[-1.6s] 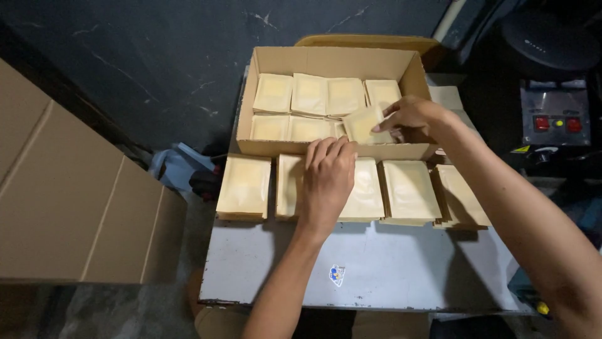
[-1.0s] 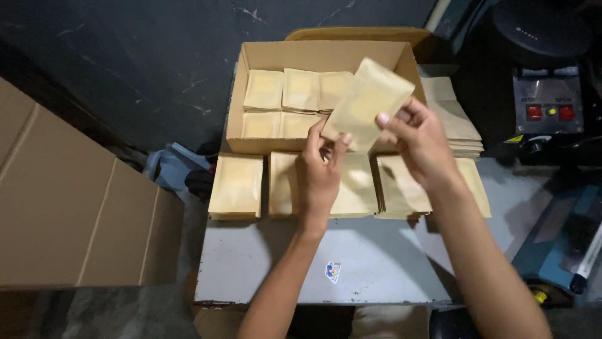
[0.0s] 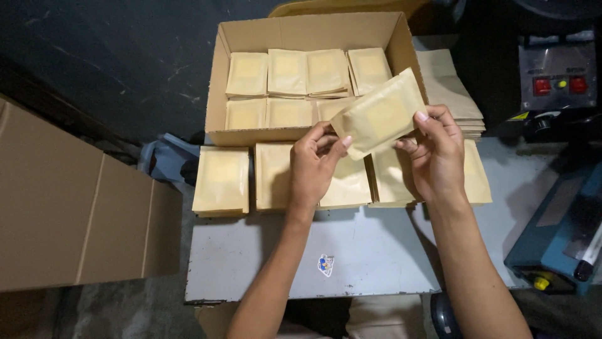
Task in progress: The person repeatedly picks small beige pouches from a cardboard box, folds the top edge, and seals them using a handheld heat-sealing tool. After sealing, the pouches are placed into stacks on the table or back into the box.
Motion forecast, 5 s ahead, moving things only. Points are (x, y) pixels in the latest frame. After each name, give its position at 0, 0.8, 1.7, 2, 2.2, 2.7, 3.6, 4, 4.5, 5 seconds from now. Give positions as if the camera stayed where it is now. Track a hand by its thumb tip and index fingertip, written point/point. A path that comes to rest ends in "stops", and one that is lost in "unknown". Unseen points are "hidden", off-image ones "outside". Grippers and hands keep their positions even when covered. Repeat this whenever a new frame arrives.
small beige pouch: (379, 114) (385, 197) (435, 237) (500, 213) (526, 216) (578, 236) (596, 215) (591, 210) (581, 206) (576, 211)
blue heat sealer with lever arm: (564, 224) (564, 224) (564, 224) (564, 224) (564, 224) (564, 224) outside outside outside outside
left hand: (352, 139)/(348, 127) (372, 155)/(365, 173) (444, 224)/(439, 204) (480, 189)/(461, 170) (500, 184)/(487, 168) (566, 203)/(551, 187) (587, 186)/(567, 170) (580, 193)/(577, 173) (568, 206)/(564, 186) (560, 212)/(553, 195)
right hand: (421, 112)/(421, 116) (379, 154)/(382, 164) (460, 227)/(447, 234) (527, 235)/(550, 207) (559, 259)/(597, 229) outside outside outside outside outside

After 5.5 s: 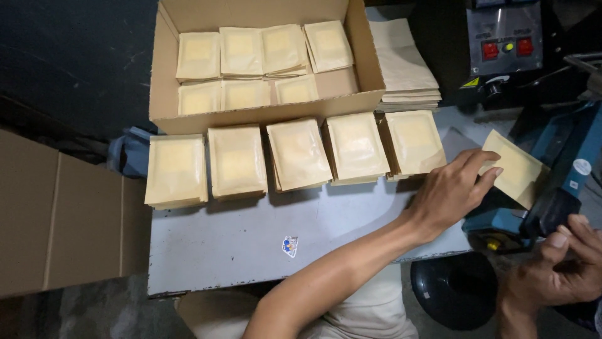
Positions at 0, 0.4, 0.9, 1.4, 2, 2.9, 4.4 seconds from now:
small beige pouch: (513, 169) (512, 169) (511, 170) (516, 167) (516, 167) (535, 169) (526, 167)
blue heat sealer with lever arm: (564, 177) (556, 181) (550, 182) (547, 182) (553, 187) outside outside
left hand: (498, 173)/(495, 158) (498, 175)/(495, 158) (497, 177)/(498, 158) (482, 178)/(507, 154) (485, 178)/(507, 160) (513, 153)/(501, 147) (518, 150)/(507, 123)
right hand: (557, 235)/(565, 226) (557, 236)/(561, 230) (557, 238)/(561, 231) (563, 237)/(558, 233) (559, 240)/(565, 229) outside (578, 235)/(575, 230)

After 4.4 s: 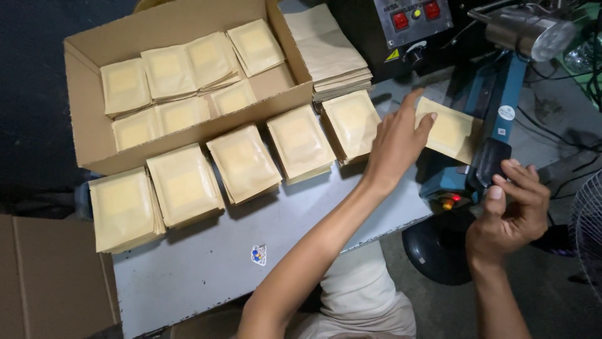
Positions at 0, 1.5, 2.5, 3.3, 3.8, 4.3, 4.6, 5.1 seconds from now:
small beige pouch: (446, 129) (434, 133) (432, 139) (434, 143) (434, 141) (298, 122) (241, 124) (228, 132)
blue heat sealer with lever arm: (489, 127) (468, 139) (467, 147) (467, 156) (472, 148) (419, 160) stops
left hand: (433, 115)/(421, 90) (414, 143)/(419, 125) (416, 152)/(417, 132) (417, 154)/(417, 140) (409, 150)/(413, 135) (276, 157)/(271, 144) (207, 169)/(181, 150) (166, 128)/(192, 133)
right hand: (498, 184)/(497, 178) (486, 195)/(492, 184) (482, 201)/(490, 188) (482, 203)/(490, 190) (508, 194)/(514, 188) unknown

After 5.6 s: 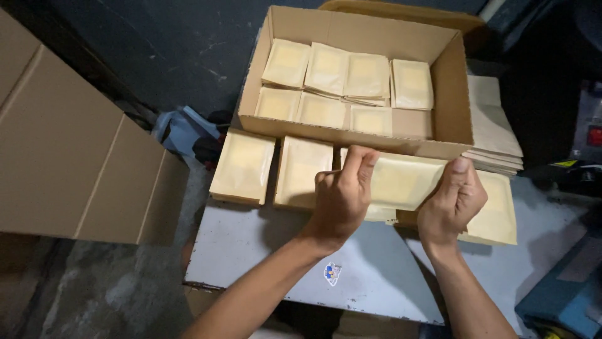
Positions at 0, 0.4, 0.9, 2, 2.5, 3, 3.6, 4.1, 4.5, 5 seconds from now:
small beige pouch: (404, 183) (393, 171) (396, 187) (378, 180) (385, 187) (388, 199) (384, 198) (381, 186) stops
left hand: (373, 160)/(373, 164) (352, 152)/(359, 159) (401, 169)/(395, 156) (387, 153)/(376, 152) (396, 162)/(386, 162) (397, 169)/(388, 175) (393, 168)/(384, 175) (384, 154)/(375, 160) (381, 152)/(374, 158) (385, 156)/(377, 163)
right hand: (467, 160)/(439, 184) (426, 159)/(431, 167) (419, 162)/(423, 176) (418, 170)/(404, 181) (419, 168)/(411, 181) (418, 167)/(412, 185) (398, 171)/(403, 173) (407, 157)/(409, 162) (399, 162)/(403, 162) (404, 159)/(404, 166)

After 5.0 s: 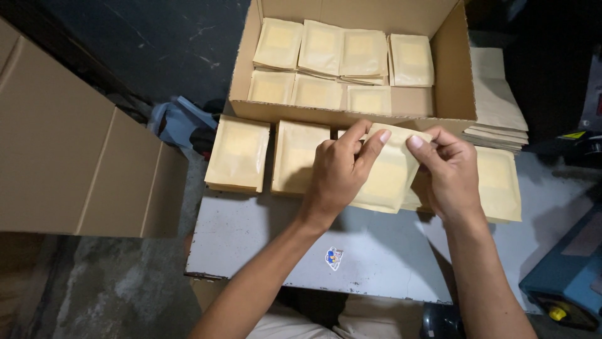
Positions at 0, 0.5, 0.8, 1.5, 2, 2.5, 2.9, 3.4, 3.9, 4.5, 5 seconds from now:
small beige pouch: (387, 169) (387, 170) (386, 168) (404, 114) (407, 99) (403, 100) (420, 150) (390, 147) (328, 139) (241, 152) (238, 153)
left hand: (385, 136)/(376, 144) (382, 135)/(378, 143) (377, 130)/(375, 138) (389, 141)/(376, 116) (366, 125)/(370, 114) (357, 123)/(370, 113) (376, 139)/(383, 121) (367, 133)/(356, 100) (189, 140)/(193, 125) (204, 163)/(203, 143) (206, 166)/(200, 143)
right hand: (405, 138)/(405, 146) (406, 140)/(409, 147) (393, 155)/(402, 148) (390, 161)/(408, 124) (408, 148)/(415, 117) (420, 142)/(422, 115) (427, 152)/(434, 140) (424, 152)/(412, 143) (343, 154)/(340, 137) (248, 161)/(242, 148) (244, 159)/(240, 140)

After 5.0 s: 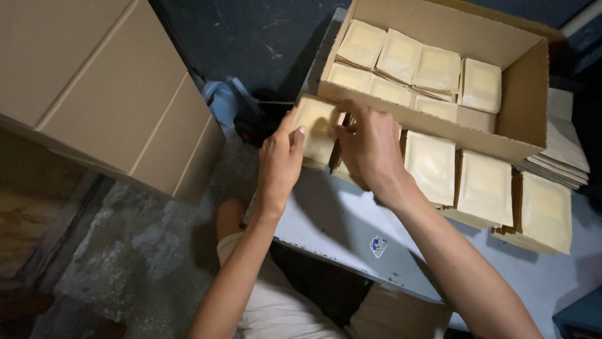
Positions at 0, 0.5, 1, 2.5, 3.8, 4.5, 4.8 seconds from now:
small beige pouch: (435, 109) (435, 109) (435, 109) (441, 105) (505, 129) (475, 205) (491, 175)
left hand: (301, 128)/(296, 109) (308, 125)/(301, 107) (311, 121)/(299, 101) (437, 111)/(430, 103) (482, 123)/(463, 136) (499, 162)/(473, 168) (491, 143)/(477, 153)
right hand: (337, 129)/(336, 112) (327, 159)/(315, 143) (338, 150)/(332, 135) (447, 112)/(456, 116) (525, 147)/(530, 140) (493, 169)/(476, 175) (507, 149)/(505, 152)

